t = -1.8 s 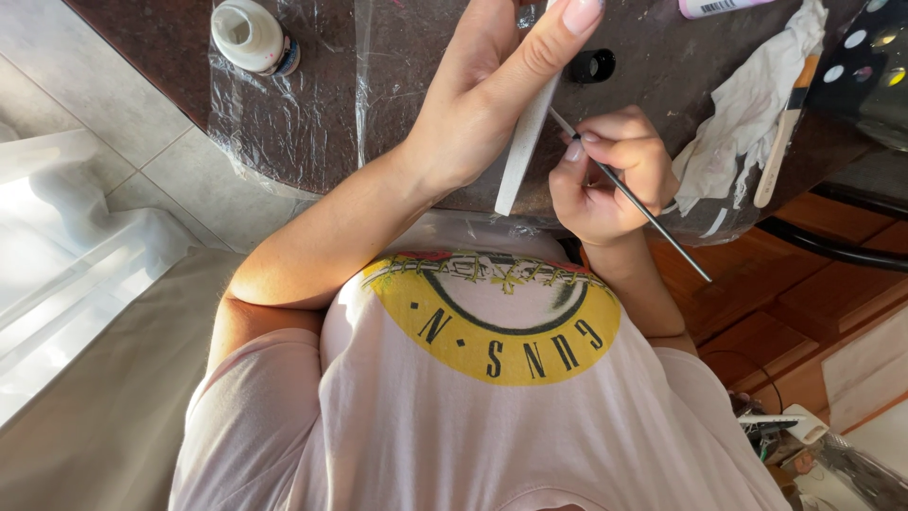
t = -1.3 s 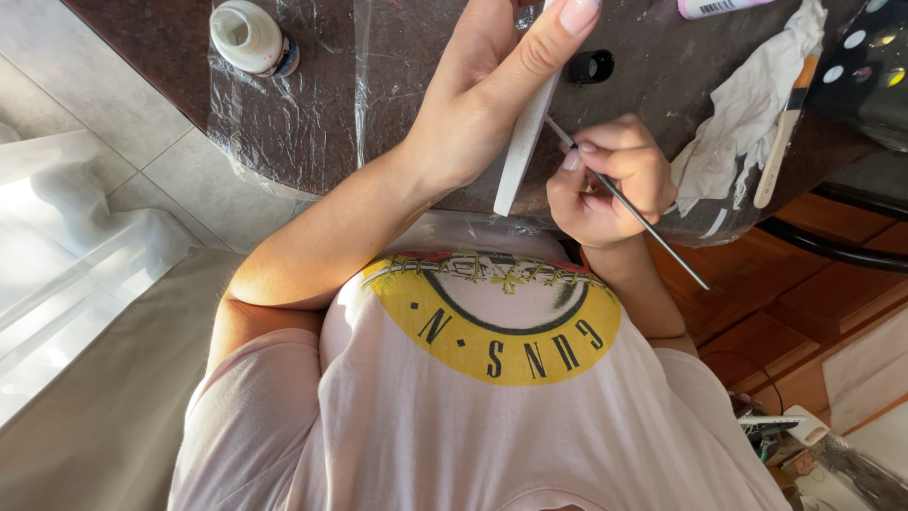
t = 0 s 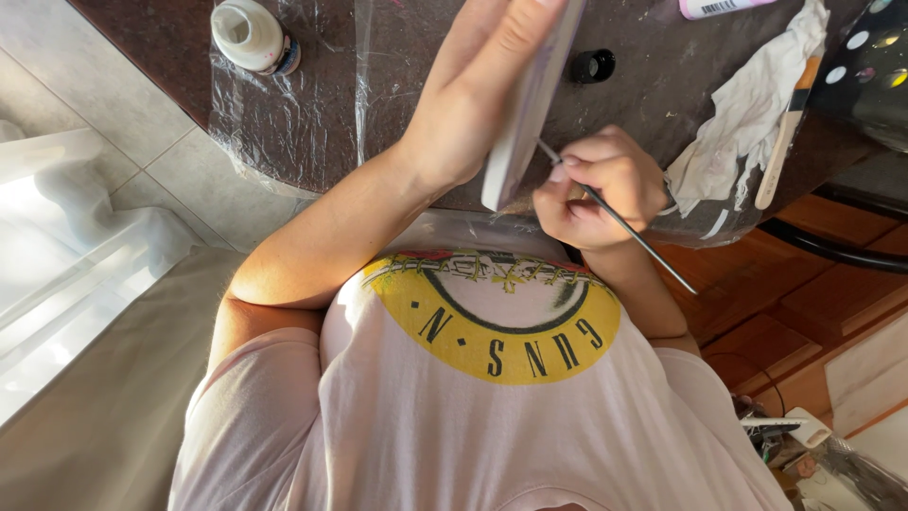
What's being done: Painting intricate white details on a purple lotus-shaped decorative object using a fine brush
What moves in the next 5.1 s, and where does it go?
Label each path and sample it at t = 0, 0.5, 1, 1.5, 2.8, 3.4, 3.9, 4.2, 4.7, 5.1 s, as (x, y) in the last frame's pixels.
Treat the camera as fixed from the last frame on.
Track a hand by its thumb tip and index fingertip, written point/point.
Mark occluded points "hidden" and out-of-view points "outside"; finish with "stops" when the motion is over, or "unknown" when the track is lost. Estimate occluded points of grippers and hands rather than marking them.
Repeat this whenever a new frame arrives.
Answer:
white and purple lotus incense tray: (550, 43) (540, 36) (547, 39) (539, 57) (539, 57) (546, 56) (548, 56) (555, 56) stops
fine black-handled paintbrush: (616, 216) (842, 301) (699, 174) (625, 190) (722, 186) (690, 79) (664, 183) (632, 192) (625, 201) (616, 206)
left hand: outside/(554, 29) outside outside/(563, 3) (564, 9)/(567, 34) (572, 14)/(585, 18) (573, 19)/(593, 1) (575, 16)/(580, 20) (585, 19)/(585, 17) stops
right hand: (575, 165)/(580, 171) (823, 274)/(818, 290) (619, 146)/(633, 146) (566, 133)/(578, 143) (662, 125)/(664, 124) (620, 60)/(619, 62) (608, 133)/(622, 131) (577, 132)/(594, 143) (572, 132)/(584, 146) (569, 140)/(580, 151)

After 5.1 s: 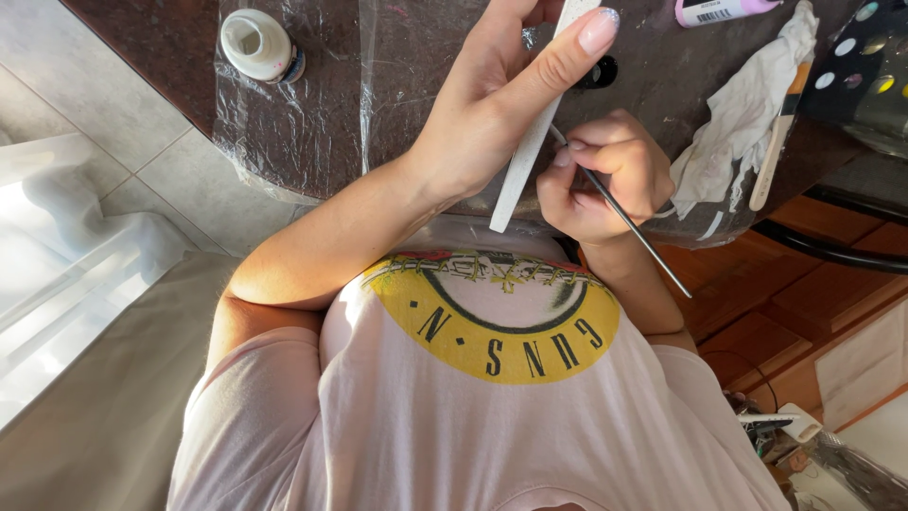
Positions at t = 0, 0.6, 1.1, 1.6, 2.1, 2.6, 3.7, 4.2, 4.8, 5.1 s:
white and purple lotus incense tray: (562, 64) (560, 63) (559, 64) (566, 69) (573, 74) (575, 48) (598, 32) (583, 59) (586, 73) (658, 71)
fine black-handled paintbrush: (619, 209) (610, 212) (605, 219) (644, 217) (632, 213) (703, 74) (904, 93) (738, 40) (855, 54) (887, 257)
left hand: (592, 29)/(590, 22) (594, 27)/(594, 20) (594, 29)/(596, 18) (597, 43)/(598, 25) (604, 51)/(598, 26) (577, 7)/outside (561, 28)/outside (551, 55)/outside (567, 77)/(612, 9) (639, 114)/(682, 27)
right hand: (572, 144)/(582, 154) (568, 149)/(577, 163) (564, 160)/(571, 170) (596, 162)/(604, 166) (581, 139)/(591, 152) (674, 85)/(681, 53) (848, 64)/(830, 46) (705, 33)/(707, 29) (792, 29)/(792, 28) (793, 189)/(827, 194)

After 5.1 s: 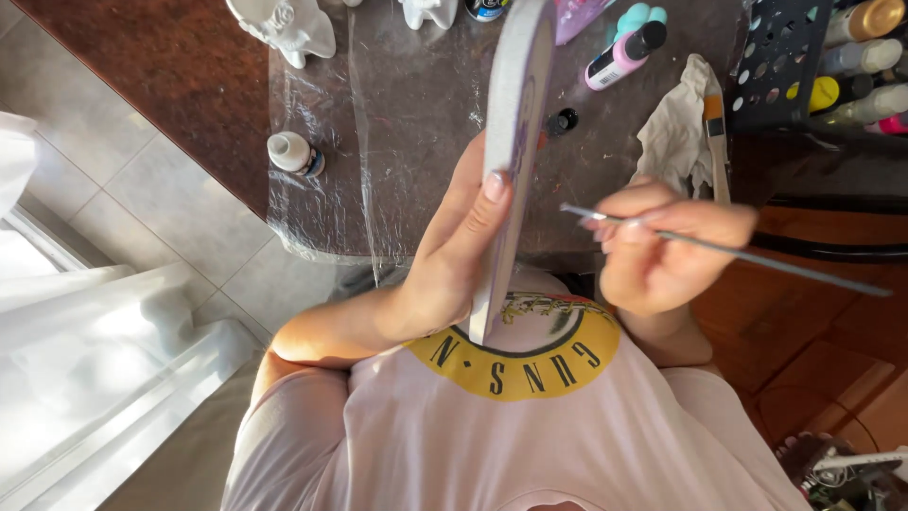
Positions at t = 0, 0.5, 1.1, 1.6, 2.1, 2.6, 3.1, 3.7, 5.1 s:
white and purple lotus incense tray: (512, 159) (508, 166) (512, 165) (511, 165) (511, 163) (513, 164) (512, 165) (515, 166) (474, 158)
fine black-handled paintbrush: (717, 247) (619, 280) (617, 284) (609, 293) (602, 292) (602, 296) (600, 296) (606, 294) (734, 187)
left hand: (495, 185)/(531, 130) (507, 193)/(510, 109) (511, 192)/(512, 112) (512, 193)/(512, 112) (511, 190)/(510, 112) (513, 189)/(512, 111) (513, 189)/(514, 112) (515, 189)/(514, 110) (411, 135)/(499, 98)
right hand: (635, 213)/(663, 212) (546, 240)/(556, 248) (549, 239)/(560, 248) (545, 248)/(557, 251) (543, 250)/(558, 253) (544, 246)/(555, 259) (542, 254)/(557, 259) (544, 244)/(555, 259) (709, 170)/(724, 166)

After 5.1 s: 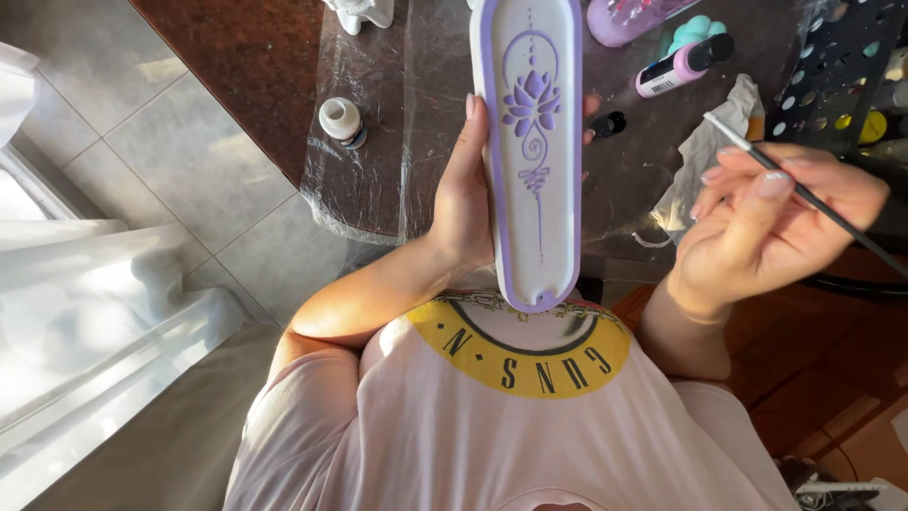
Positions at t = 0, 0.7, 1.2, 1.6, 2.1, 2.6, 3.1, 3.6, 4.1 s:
white and purple lotus incense tray: (533, 135) (550, 152) (579, 170) (580, 196) (252, 197) (447, 131) (561, 105) (554, 91) (557, 77)
fine black-handled paintbrush: (806, 194) (783, 206) (717, 134) (424, 2) (421, 97) (814, 101) (779, 111) (887, 286) (772, 226)
small open white paint bottle: (342, 122) (342, 122) (342, 122) (342, 122) (342, 122) (656, 86) (691, 100) (646, 102) (646, 85)
left hand: (477, 100)/(567, 78) (491, 94)/(624, 118) (521, 102)/(646, 162) (519, 127)/(618, 199) (174, 173)/(294, 119) (355, 98)/(517, 57) (494, 45)/(608, 16) (503, 25)/(625, 44) (507, 15)/(604, 9)
right hand: (785, 174)/(795, 174) (750, 177)/(758, 172) (669, 114)/(634, 181) (396, 28)/(395, 21) (386, 127)/(371, 50) (614, 126)/(770, 116) (661, 134)/(768, 102) (832, 249)/(791, 220) (726, 160)/(732, 147)

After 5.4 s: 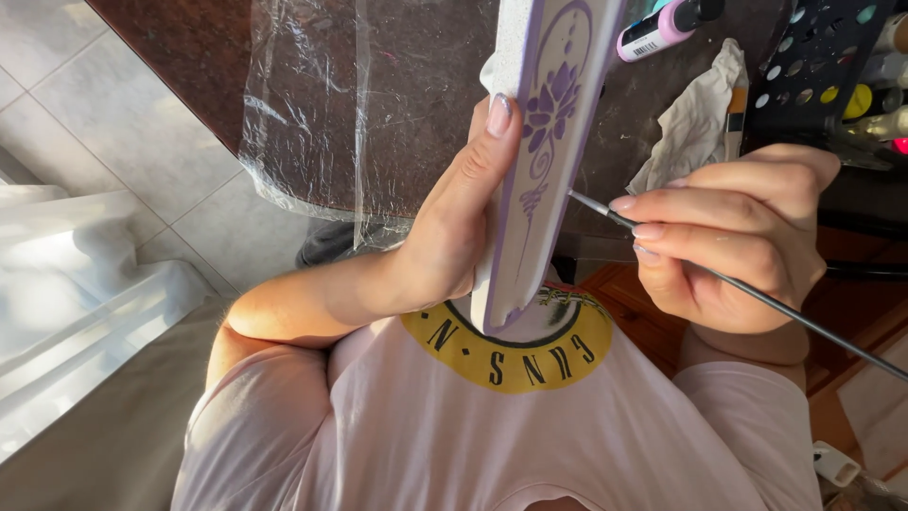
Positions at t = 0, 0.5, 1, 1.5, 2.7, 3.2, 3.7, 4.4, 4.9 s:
white and purple lotus incense tray: (543, 131) (529, 133) (504, 140) stops
fine black-handled paintbrush: (738, 284) (720, 284) (663, 258) (663, 264) (655, 293) (650, 298) (645, 301) (666, 265) (665, 272)
small open white paint bottle: (491, 72) (466, 79) (425, 94) (418, 94) (413, 97) (412, 96) (412, 100) stops
left hand: (501, 107)/(563, 95) (491, 83)/(570, 91) (484, 92)/(515, 142) (484, 87)/(527, 132) (478, 92)/(523, 136) (481, 92)/(520, 134) (481, 97)/(509, 146) (479, 96)/(504, 152) (481, 97)/(499, 153)
right hand: (655, 234)/(662, 236) (638, 242)/(644, 237) (582, 225)/(584, 219) (581, 225)/(580, 224) (583, 240)/(584, 243) (577, 257)/(578, 256) (575, 254)/(579, 255) (594, 212)/(595, 214) (586, 215)/(587, 221)

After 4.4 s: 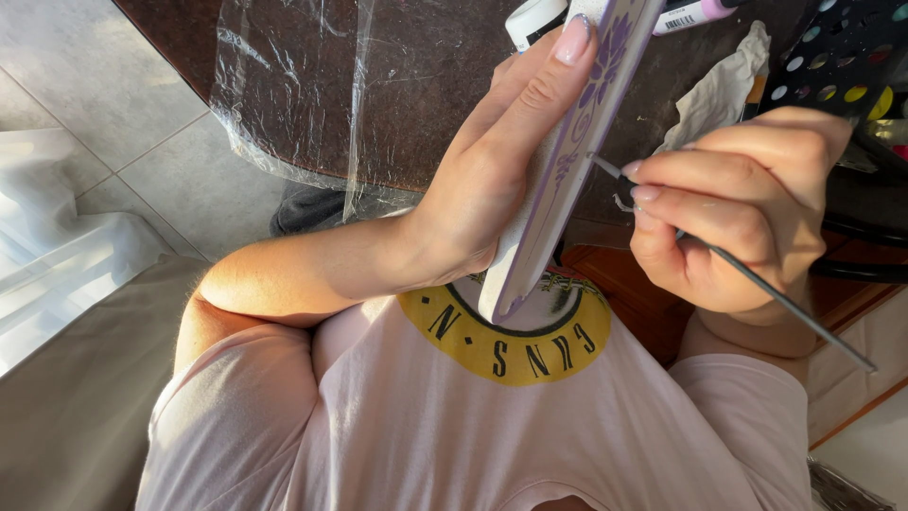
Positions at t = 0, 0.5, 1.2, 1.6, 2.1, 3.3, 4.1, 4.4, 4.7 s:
white and purple lotus incense tray: (586, 97) (586, 95) (582, 108) (563, 96) (578, 106) (578, 134) (579, 133) stops
fine black-handled paintbrush: (728, 260) (727, 267) (850, 194) (819, 327) (715, 299) (762, 255) (763, 263) (773, 249) (776, 244)
small open white paint bottle: (538, 23) (536, 23) (531, 32) (635, 141) (646, 156) (537, 42) stops
left hand: (582, 34)/(579, 113) (581, 36)/(572, 114) (554, 36)/(636, 76) (483, 9)/(630, 70) (501, 18)/(638, 69) (547, 62)/(635, 99) (548, 63)/(598, 116) (550, 65)/(614, 90) (551, 67)/(589, 104)
right hand: (649, 194)/(650, 196) (640, 196)/(641, 204) (802, 176)/(803, 175) (746, 236)/(749, 255) (675, 230)/(669, 227) (675, 185)/(663, 192) (666, 208)/(662, 202) (677, 190)/(680, 182) (677, 184)/(679, 178)

